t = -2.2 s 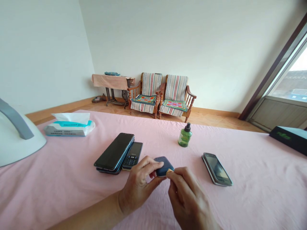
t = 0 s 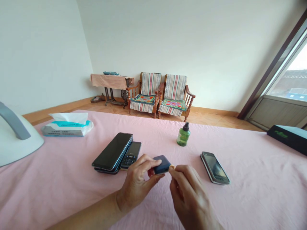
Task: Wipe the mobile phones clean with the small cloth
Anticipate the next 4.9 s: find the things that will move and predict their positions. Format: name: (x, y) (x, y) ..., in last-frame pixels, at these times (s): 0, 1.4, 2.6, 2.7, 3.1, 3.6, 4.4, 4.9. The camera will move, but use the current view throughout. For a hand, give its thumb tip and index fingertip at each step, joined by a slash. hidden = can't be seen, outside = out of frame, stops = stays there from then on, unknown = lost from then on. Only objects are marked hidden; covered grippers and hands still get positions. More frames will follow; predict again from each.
blue mobile phone: (161, 165) (161, 165) (161, 165) (162, 165) (161, 165) (160, 167) (162, 169) (163, 172)
small orange cloth: (172, 167) (167, 171) (166, 169) (172, 165) (165, 169) (167, 170) (165, 174) (172, 177)
left hand: (163, 174)/(162, 164) (163, 173)/(163, 164) (164, 175)/(165, 165) (164, 175)/(164, 165) (163, 175)/(164, 166) (165, 178)/(164, 167) (167, 184)/(168, 175) (159, 189)/(166, 173)
right hand: (173, 180)/(165, 173) (171, 180)/(163, 176) (168, 180)/(160, 172) (174, 175)/(166, 169) (169, 179)/(161, 173) (172, 182)/(162, 176) (168, 183)/(160, 184) (174, 178)/(167, 181)

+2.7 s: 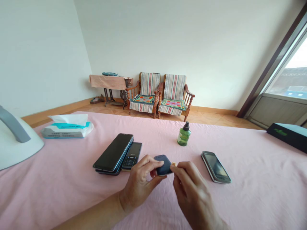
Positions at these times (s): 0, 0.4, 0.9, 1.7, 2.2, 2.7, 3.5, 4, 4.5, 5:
blue mobile phone: (163, 165) (162, 165) (162, 167) (164, 169) (164, 172) (164, 170) (168, 173) (167, 178) stops
small orange cloth: (173, 165) (167, 169) (168, 170) (166, 174) (173, 176) (173, 178) (178, 177) (172, 169) (172, 182) (168, 178)
left hand: (165, 175)/(165, 165) (165, 175)/(165, 166) (166, 179)/(165, 168) (169, 184)/(169, 175) (160, 189)/(167, 173) (161, 190)/(165, 162) (166, 193)/(167, 170) (166, 206)/(164, 157) (167, 208)/(165, 154) (167, 208)/(164, 157)
right hand: (175, 175)/(167, 169) (171, 180)/(162, 174) (173, 182)/(164, 176) (170, 183)/(161, 185) (175, 178)/(168, 181) (176, 180)/(168, 184) (178, 177)/(171, 179) (176, 172)/(169, 172) (176, 185)/(171, 194) (176, 185)/(171, 195)

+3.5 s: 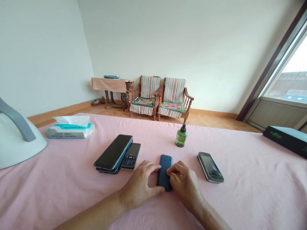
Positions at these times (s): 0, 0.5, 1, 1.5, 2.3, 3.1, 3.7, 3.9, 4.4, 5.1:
small orange cloth: (175, 176) (169, 168) (168, 181) (165, 177) (163, 176) (166, 185) (166, 182) (163, 181) (162, 178) (160, 180)
left hand: (163, 191)/(164, 169) (163, 203)/(162, 157) (163, 204)/(163, 155) (164, 205)/(162, 157) (163, 204)/(164, 157) (164, 204)/(162, 158) (164, 203)/(164, 163) (163, 203)/(164, 163) (163, 202)/(164, 163) (164, 202)/(162, 160)
right hand: (175, 176)/(168, 177) (172, 171)/(166, 172) (172, 183)/(168, 191) (172, 183)/(167, 192) (172, 185)/(166, 193) (178, 193)/(171, 203) (174, 189)/(166, 196) (175, 189)/(164, 195) (170, 183)/(160, 186) (166, 187)/(164, 199)

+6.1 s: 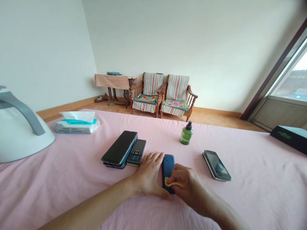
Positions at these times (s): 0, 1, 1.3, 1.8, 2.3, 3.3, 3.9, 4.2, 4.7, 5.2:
small orange cloth: (168, 183) (171, 156) (171, 157) (172, 162) (171, 158) (171, 161) (170, 159) (169, 157) (166, 159) (167, 156)
right hand: (175, 183)/(169, 190) (174, 157)/(170, 159) (176, 160)/(169, 161) (177, 162)/(171, 164) (176, 161)/(170, 162) (174, 162)/(168, 163) (174, 160)/(168, 161) (173, 159)/(166, 160) stops

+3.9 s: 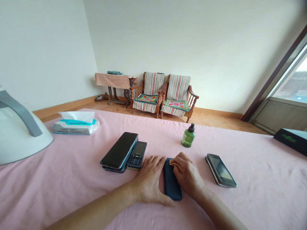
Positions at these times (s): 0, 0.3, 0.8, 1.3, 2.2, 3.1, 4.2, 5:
small orange cloth: (173, 164) (171, 161) (168, 163) (169, 160) (169, 165) (170, 166) (165, 159) (168, 172)
left hand: (175, 207)/(169, 160) (174, 206)/(169, 161) (174, 206)/(169, 163) (175, 206)/(170, 162) (174, 205)/(171, 163) (174, 205)/(170, 164) (170, 204)/(164, 147) (170, 203)/(166, 148)
right hand: (176, 165)/(170, 166) (175, 163)/(169, 165) (173, 163)/(167, 166) (174, 164)/(167, 165) (174, 167)/(167, 167) (175, 168)/(167, 169) (170, 161)/(163, 164) (175, 174)/(164, 176)

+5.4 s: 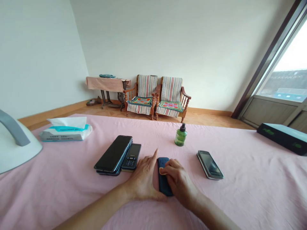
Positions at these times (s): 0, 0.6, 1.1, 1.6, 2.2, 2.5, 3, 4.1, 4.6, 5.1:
small orange cloth: (162, 171) (160, 166) (164, 189) (169, 158) (170, 177) (169, 178) (167, 160) (166, 162) (165, 166) (162, 166)
left hand: (164, 204)/(159, 149) (165, 204)/(159, 149) (166, 199)/(160, 149) (165, 203)/(161, 156) (165, 202)/(161, 155) (164, 202)/(162, 155) (165, 202)/(162, 155) (165, 203)/(161, 153) stops
right hand: (169, 173)/(159, 176) (164, 166)/(156, 169) (171, 192)/(161, 198) (172, 158)/(166, 159) (176, 182)/(168, 185) (176, 181)/(167, 183) (172, 162)/(163, 163) (171, 165)/(163, 165) (170, 166)/(161, 167) (168, 168)/(159, 169)

